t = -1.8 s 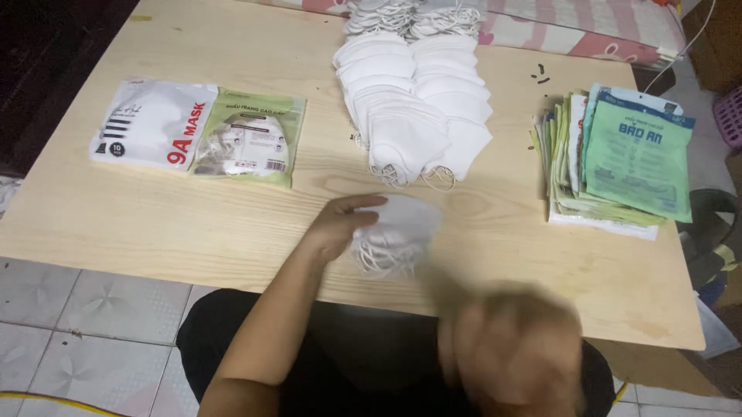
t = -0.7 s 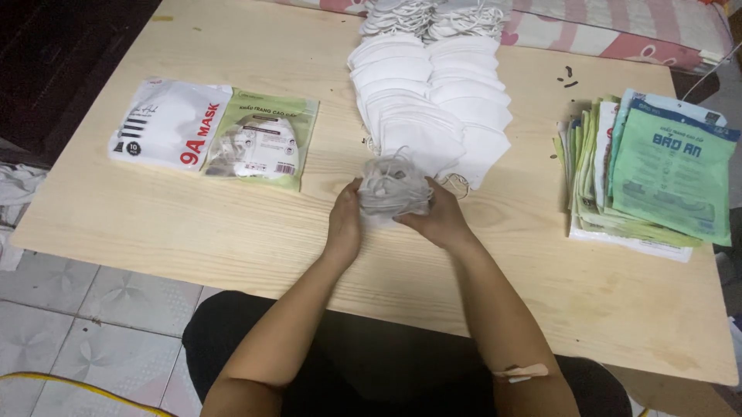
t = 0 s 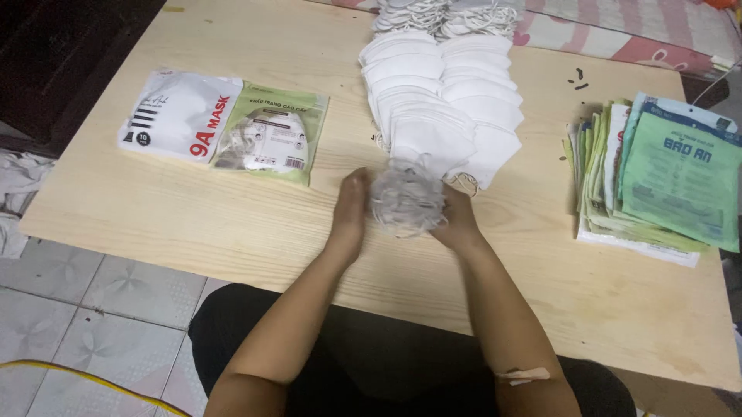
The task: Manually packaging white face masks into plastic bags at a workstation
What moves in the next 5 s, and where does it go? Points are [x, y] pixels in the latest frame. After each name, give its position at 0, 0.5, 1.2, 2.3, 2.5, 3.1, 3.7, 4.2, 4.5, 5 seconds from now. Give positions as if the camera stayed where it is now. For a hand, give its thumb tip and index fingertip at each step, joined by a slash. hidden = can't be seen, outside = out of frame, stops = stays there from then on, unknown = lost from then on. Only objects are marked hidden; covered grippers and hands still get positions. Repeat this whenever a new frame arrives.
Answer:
stack of white face masks: [407, 199] [387, 199] [388, 203] [382, 225] stops
left hand: [349, 172]/[360, 168] [366, 188]/[365, 171] [356, 179]/[348, 157] [357, 173]/[383, 184] [360, 166]/[390, 176] [364, 174]/[389, 184] stops
right hand: [409, 213]/[417, 187] [450, 190]/[436, 173] [392, 216]/[405, 196] [404, 220]/[397, 192] [408, 212]/[401, 191] [398, 230]/[395, 216] [400, 217]/[392, 204] [400, 223]/[395, 203] [404, 216]/[395, 196] [397, 228]/[394, 205]

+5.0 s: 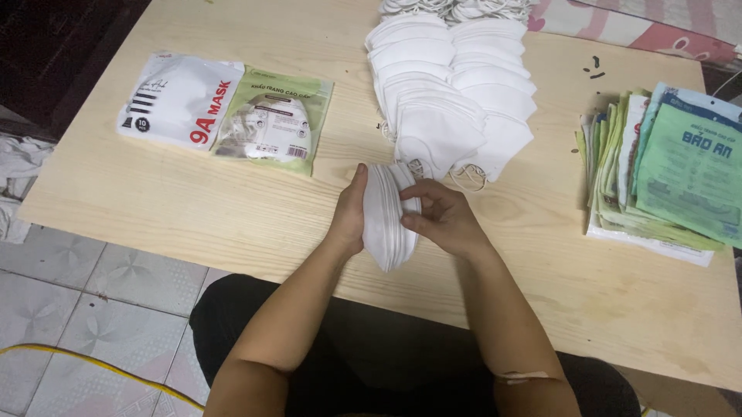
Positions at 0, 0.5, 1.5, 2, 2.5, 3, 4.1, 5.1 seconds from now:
left hand: [366, 162]/[390, 175] [365, 161]/[388, 174] [366, 162]/[388, 173] [365, 161]/[387, 171] [369, 165]/[387, 172] [368, 165]/[386, 173] [370, 166]/[389, 180] [376, 165]/[371, 164]
right hand: [403, 219]/[401, 196] [411, 210]/[402, 191] [405, 213]/[402, 193] [407, 216]/[405, 185] [403, 216]/[403, 194] [409, 205]/[401, 183] [407, 211]/[399, 189] [414, 197]/[423, 152]

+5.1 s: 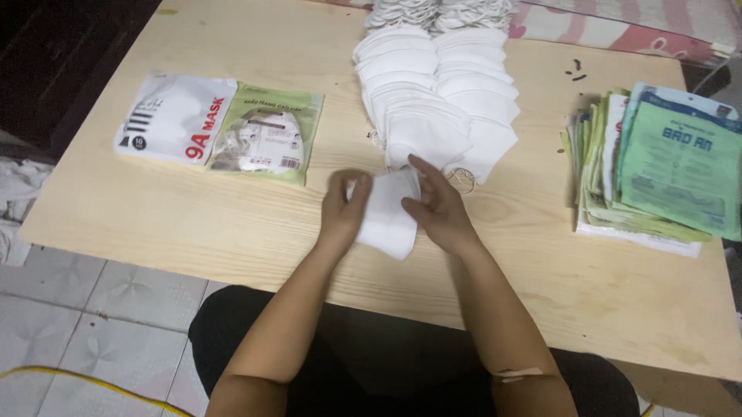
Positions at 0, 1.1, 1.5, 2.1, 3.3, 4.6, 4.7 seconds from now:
stack of white face masks: [387, 213] [387, 190] [307, 145] [293, 142] [429, 232] [446, 235] [445, 237]
green Bao An 9A bag: [682, 160] [682, 160] [688, 161] [680, 157] [346, 238] [362, 231] [364, 224]
left hand: [366, 173]/[362, 173] [375, 215]/[375, 193] [327, 168]/[327, 149] [317, 165]/[315, 147] [425, 260]/[424, 232] [397, 235]/[396, 223] [395, 229]/[395, 217]
right hand: [404, 203]/[411, 159] [435, 208]/[433, 176] [632, 231]/[642, 180] [661, 240]/[655, 222] [451, 236]/[436, 219] [451, 244]/[449, 223] [451, 244]/[448, 225]

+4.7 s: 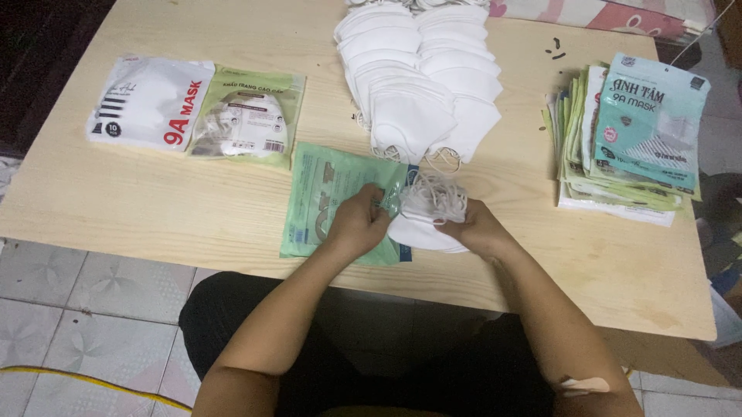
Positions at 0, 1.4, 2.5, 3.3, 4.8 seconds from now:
stack of white face masks: [429, 217] [413, 237] hidden hidden hidden
green Bao An 9A bag: [348, 206] [358, 225] [374, 232] [372, 230] [404, 242]
left hand: [379, 210]/[379, 198] [406, 226]/[410, 190] [399, 251]/[406, 236] [391, 303]/[413, 272] [362, 280]/[380, 261]
right hand: [435, 224]/[432, 205] [412, 238]/[409, 223] [418, 223]/[402, 215] [415, 258]/[409, 246] [454, 214]/[466, 183]

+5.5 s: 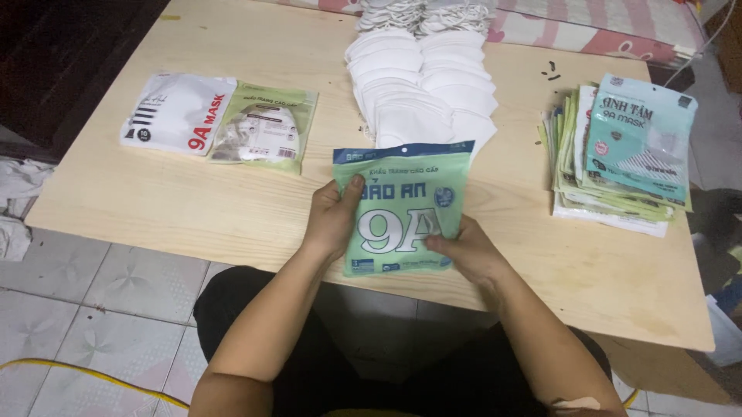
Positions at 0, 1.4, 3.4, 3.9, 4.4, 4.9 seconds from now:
green Bao An 9A bag: [401, 210] [188, 101] [187, 110] stops
left hand: [361, 172]/[372, 185] [240, 191]/[219, 179] [358, 166]/[365, 163] [342, 162]/[351, 160] [355, 171]/[365, 168] [366, 167]/[377, 163]
right hand: [419, 243]/[420, 220] [185, 104]/[239, 110] [649, 283]/[659, 271] unknown

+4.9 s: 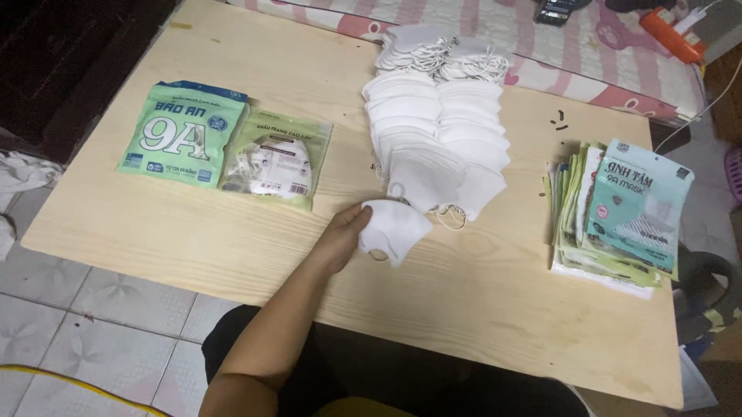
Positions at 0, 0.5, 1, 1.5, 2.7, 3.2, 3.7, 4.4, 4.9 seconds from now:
small bunch of white face masks: [394, 229] [389, 233] [382, 227] [393, 243] [391, 245] [397, 251] [391, 260] [394, 236] [379, 232]
white folded face mask: [424, 180] [421, 177] [438, 196] [396, 245] hidden hidden hidden hidden hidden
white folded face mask: hidden hidden hidden hidden hidden hidden [415, 189] [420, 181] [417, 235]
left hand: [370, 209]/[381, 204] [371, 212]/[380, 211] [364, 209]/[376, 209] [380, 223]/[393, 223] unknown
right hand: [716, 377]/[726, 368] [420, 182]/[430, 168] [447, 198]/[457, 193] [397, 232]/[402, 222] [401, 235]/[413, 230] [407, 240]/[417, 233] [398, 248]/[404, 234] [433, 185]/[439, 176] [433, 229]/[440, 225]

